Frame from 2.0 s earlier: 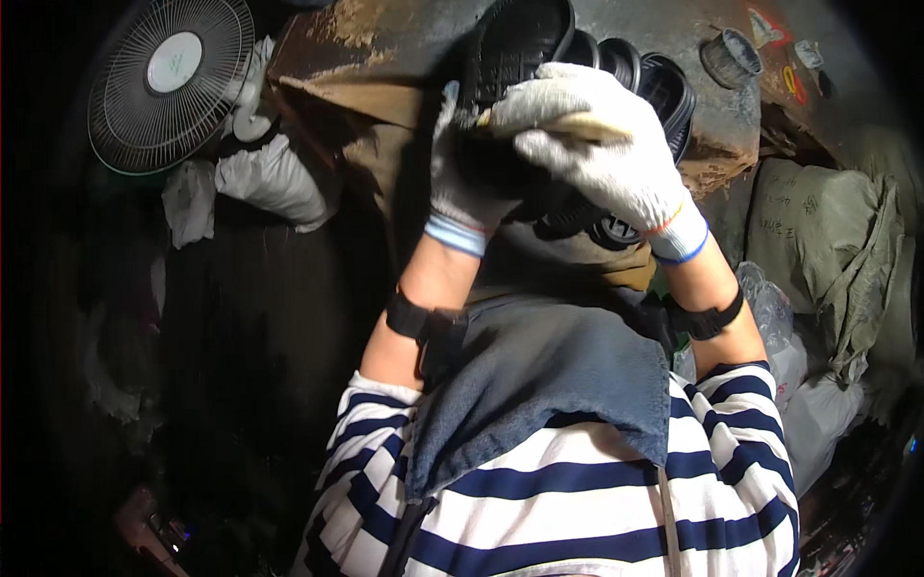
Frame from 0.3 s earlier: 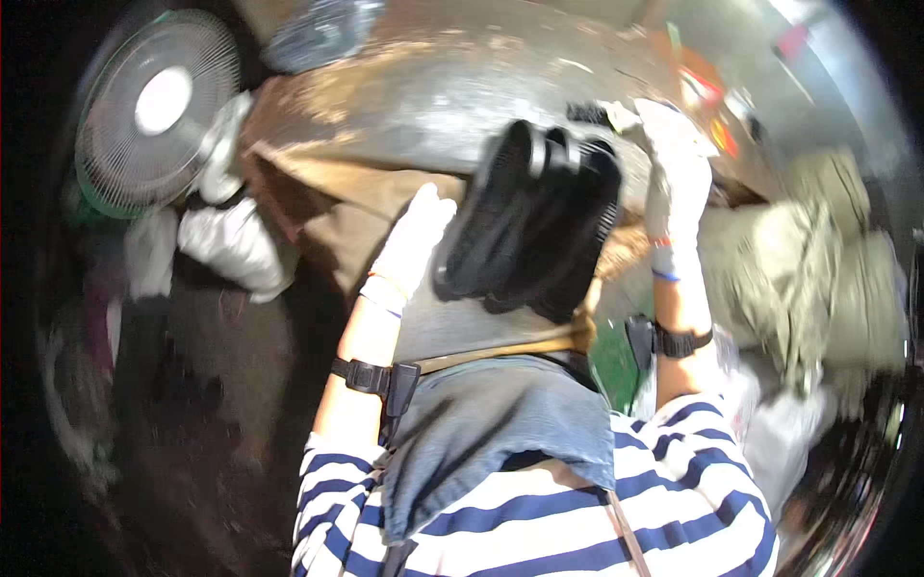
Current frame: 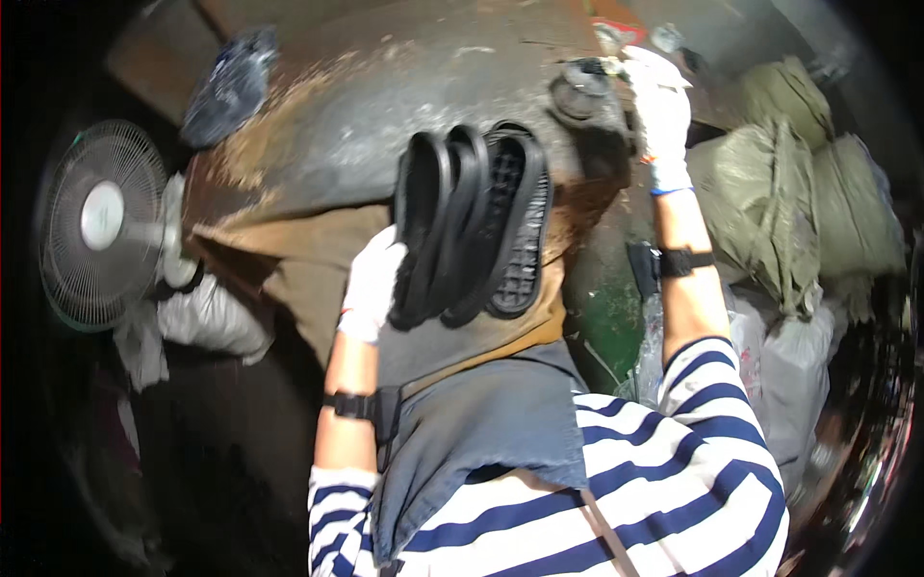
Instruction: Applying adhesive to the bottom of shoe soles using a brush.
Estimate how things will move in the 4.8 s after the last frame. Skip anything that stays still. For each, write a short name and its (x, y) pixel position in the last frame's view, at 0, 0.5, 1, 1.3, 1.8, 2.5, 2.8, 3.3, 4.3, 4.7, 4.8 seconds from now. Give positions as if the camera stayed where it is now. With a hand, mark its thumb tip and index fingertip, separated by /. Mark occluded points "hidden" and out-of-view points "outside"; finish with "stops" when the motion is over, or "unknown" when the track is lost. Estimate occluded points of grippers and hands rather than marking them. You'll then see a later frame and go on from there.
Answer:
wooden-handled glue brush: (628, 68) (593, 74) (614, 47) (525, 51) (479, 152) (530, 126) (516, 102) (444, 74) (415, 192) (422, 297) (439, 285)
black rubber shoe sole: (419, 228) (392, 220) (321, 138) (450, 153) (419, 197) (416, 210) (428, 213) (409, 211) (351, 246) (315, 227) (293, 231)
left hand: (403, 248)/(409, 228) (368, 273)/(369, 240) (292, 167)/(390, 116) (382, 165)/(474, 164) (378, 186)/(453, 176) (390, 190)/(420, 179) (382, 195)/(440, 204) (371, 184)/(459, 181) (365, 224)/(423, 194) (292, 200)/(380, 160) (264, 210)/(358, 164)
right hand: (633, 70)/(626, 55) (597, 78)/(590, 69) (618, 65)/(617, 55) (542, 52)/(529, 40) (470, 153)/(467, 130) (512, 143)/(503, 137) (500, 107)/(497, 97) (435, 81)/(433, 68) (417, 212)/(405, 195) (426, 305)/(403, 295) (445, 299)/(426, 290)

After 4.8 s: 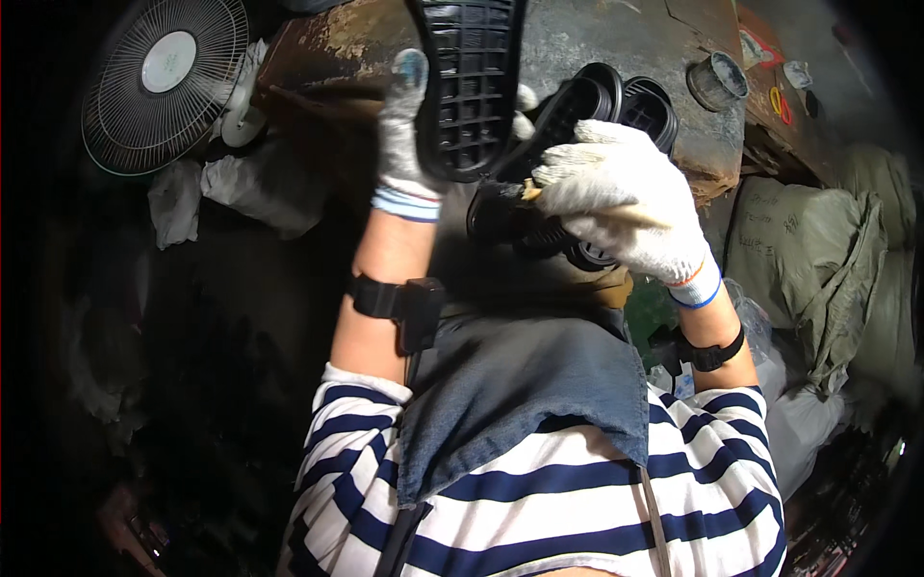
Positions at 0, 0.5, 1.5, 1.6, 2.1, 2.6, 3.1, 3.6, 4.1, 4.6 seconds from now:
wooden-handled glue brush: (566, 199) (553, 108) (648, 40) (698, 40) (758, 82) (743, 76) (758, 87) (689, 23) (625, 70) (622, 160)
black rubber shoe sole: (471, 58) (526, 42) hidden hidden hidden hidden hidden hidden hidden hidden
black rubber shoe sole: (546, 137) (546, 137) (546, 137) (546, 137) (531, 152) (437, 94) (463, 66) (577, 84) (573, 108) (550, 93)
left hand: (388, 58)/(507, 52) (487, 111)/(511, 93) (334, 153)/(351, 124) (440, 142)/(435, 112) (481, 158)/(491, 131) (443, 126)/(404, 81) (408, 86)/(452, 74) (502, 70)/(588, 78) (504, 88)/(572, 88) (499, 84)/(512, 76)
right hand: (566, 216)/(551, 199) (552, 133)/(545, 109) (670, 53)/(660, 26) (695, 53)/(688, 24) (754, 78)/(756, 72) (749, 83)/(741, 68) (764, 90)/(759, 75) (708, 38)/(701, 24) (614, 66)/(606, 54) (603, 167)/(606, 155)

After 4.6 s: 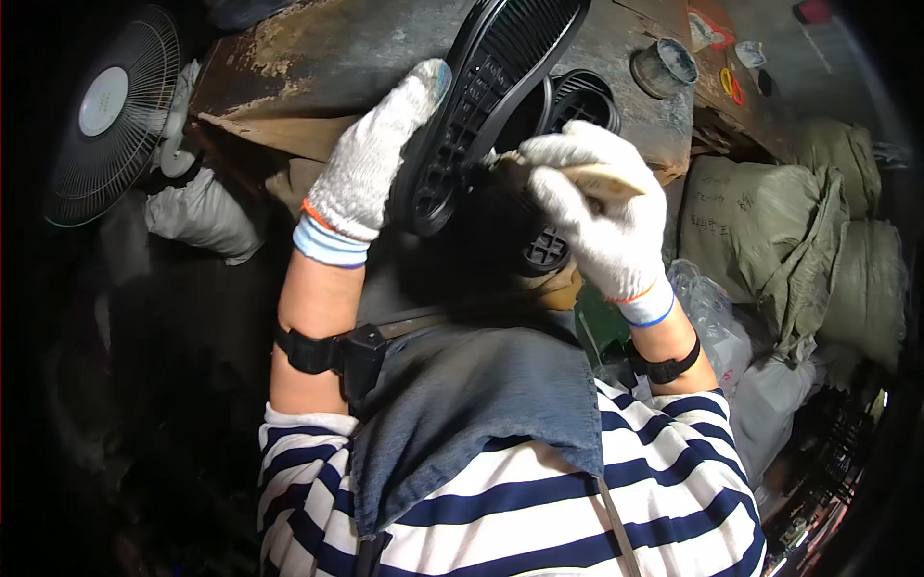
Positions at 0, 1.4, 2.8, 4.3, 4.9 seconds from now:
wooden-handled glue brush: (556, 172) (523, 62) (594, 77) (679, 63) (714, 42)
black rubber shoe sole: (476, 101) (442, 144) (476, 132) hidden hidden
black rubber shoe sole: hidden hidden hidden (448, 114) (522, 59)
left hand: (422, 96)/(438, 83) (386, 128)/(476, 127) (473, 150)/(476, 126) (426, 150)/(433, 115) (453, 30)/(568, 49)
right hand: (536, 181)/(538, 168) (508, 64)/(502, 45) (580, 86)/(568, 71) (673, 65)/(672, 60) (716, 61)/(720, 47)

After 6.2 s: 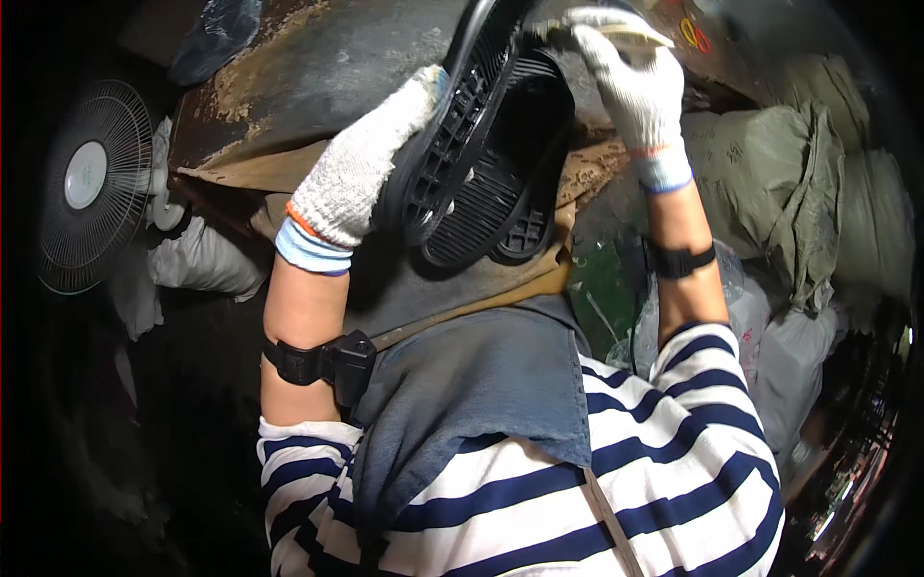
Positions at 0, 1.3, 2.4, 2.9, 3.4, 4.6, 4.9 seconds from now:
wooden-handled glue brush: (589, 32) (513, 27) (403, 178) (485, 35) (523, 26) (628, 24) (642, 5)
black rubber shoe sole: (462, 115) (453, 156) (362, 128) (395, 190) hidden hidden hidden
black rubber shoe sole: (498, 170) hidden hidden hidden hidden (343, 123) (335, 132)
left hand: (395, 77)/(451, 92) (393, 126)/(481, 126) (306, 113)/(338, 96) (362, 189)/(406, 177) (180, 267)/(171, 257) (366, 145)/(307, 122) (325, 170)/(307, 144)
right hand: (573, 39)/(567, 29) (501, 31)/(496, 20) (386, 197)/(376, 181) (482, 39)/(479, 26) (545, 27)/(527, 14) (623, 24)/(625, 22) (645, 6)/outside

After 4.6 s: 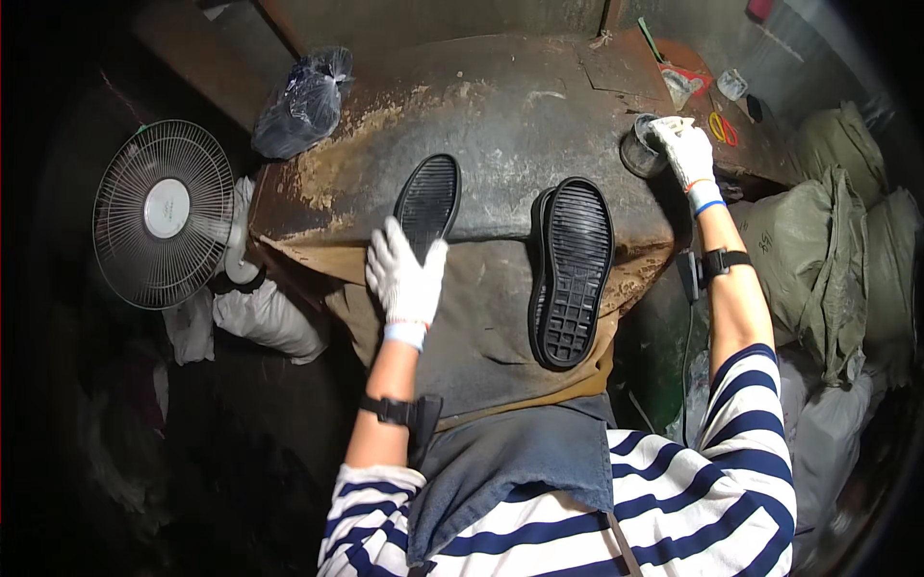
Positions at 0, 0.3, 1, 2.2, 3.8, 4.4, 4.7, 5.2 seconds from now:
wooden-handled glue brush: (664, 128) (675, 109) (722, 136) (532, 317) (546, 167) (480, 312) (508, 336) (480, 322)
black rubber shoe sole: (422, 231) (410, 236) (483, 170) (479, 231) (484, 266) (459, 245) (429, 248) (453, 250)
left hand: (438, 248)/(386, 219) (400, 265)/(384, 238) (420, 182)/(504, 157) (423, 225)/(487, 232) (434, 269)/(499, 256) (417, 262)/(471, 235) (358, 248)/(452, 231) (406, 257)/(429, 231)
right hand: (660, 129)/(661, 126) (677, 109)/(676, 99) (736, 140)/(728, 133) (533, 325)/(526, 312) (526, 183)/(522, 169) (476, 329)/(463, 312) (511, 348)/(499, 331) (465, 327)/(463, 313)

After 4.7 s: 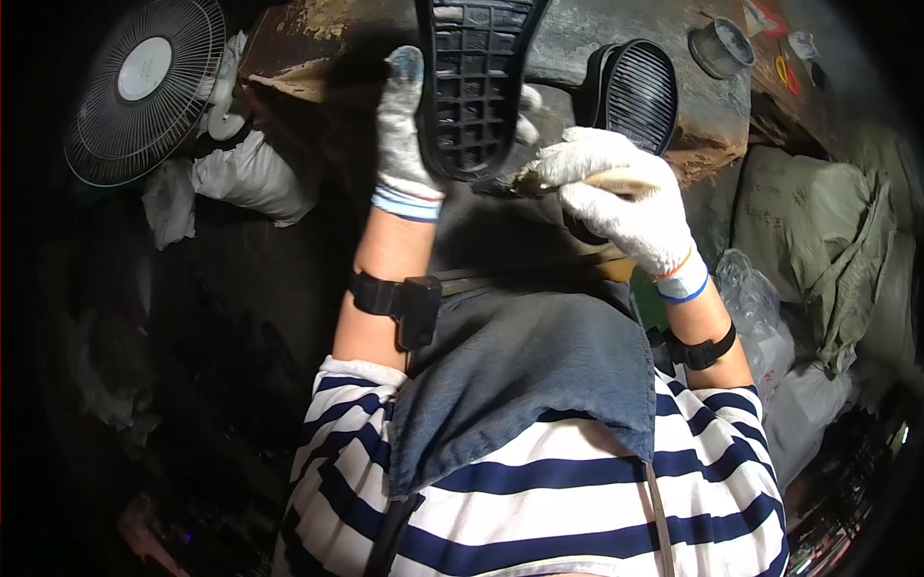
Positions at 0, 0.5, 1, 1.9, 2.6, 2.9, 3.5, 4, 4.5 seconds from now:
wooden-handled glue brush: (566, 180) (535, 155) (655, 18) (794, 73) (760, 48) (768, 55) (719, 16) (653, 60) (644, 148)
black rubber shoe sole: (476, 65) (500, 78) (470, 126) hidden hidden hidden hidden hidden hidden
black rubber shoe sole: (630, 130) (630, 130) (630, 130) (648, 134) (604, 95) outside (608, 65) (588, 89) (571, 65)
left hand: (383, 56)/(508, 51) (442, 74)/(473, 55) (417, 140)/(449, 128) (645, 207)/(644, 141) (558, 123)/(547, 104) (509, 41)/(553, 14) (532, 43)/(615, 72) (516, 64)/(595, 82) (502, 35)/(547, 44)
right hand: (566, 196)/(556, 173) (515, 157)/(513, 141) (665, 14)/(648, 2) (784, 72)/(787, 55) (763, 42)/(755, 42) (772, 62)/(767, 45) (736, 29)/(728, 14) (647, 60)/(644, 41) (634, 150)/(633, 128)

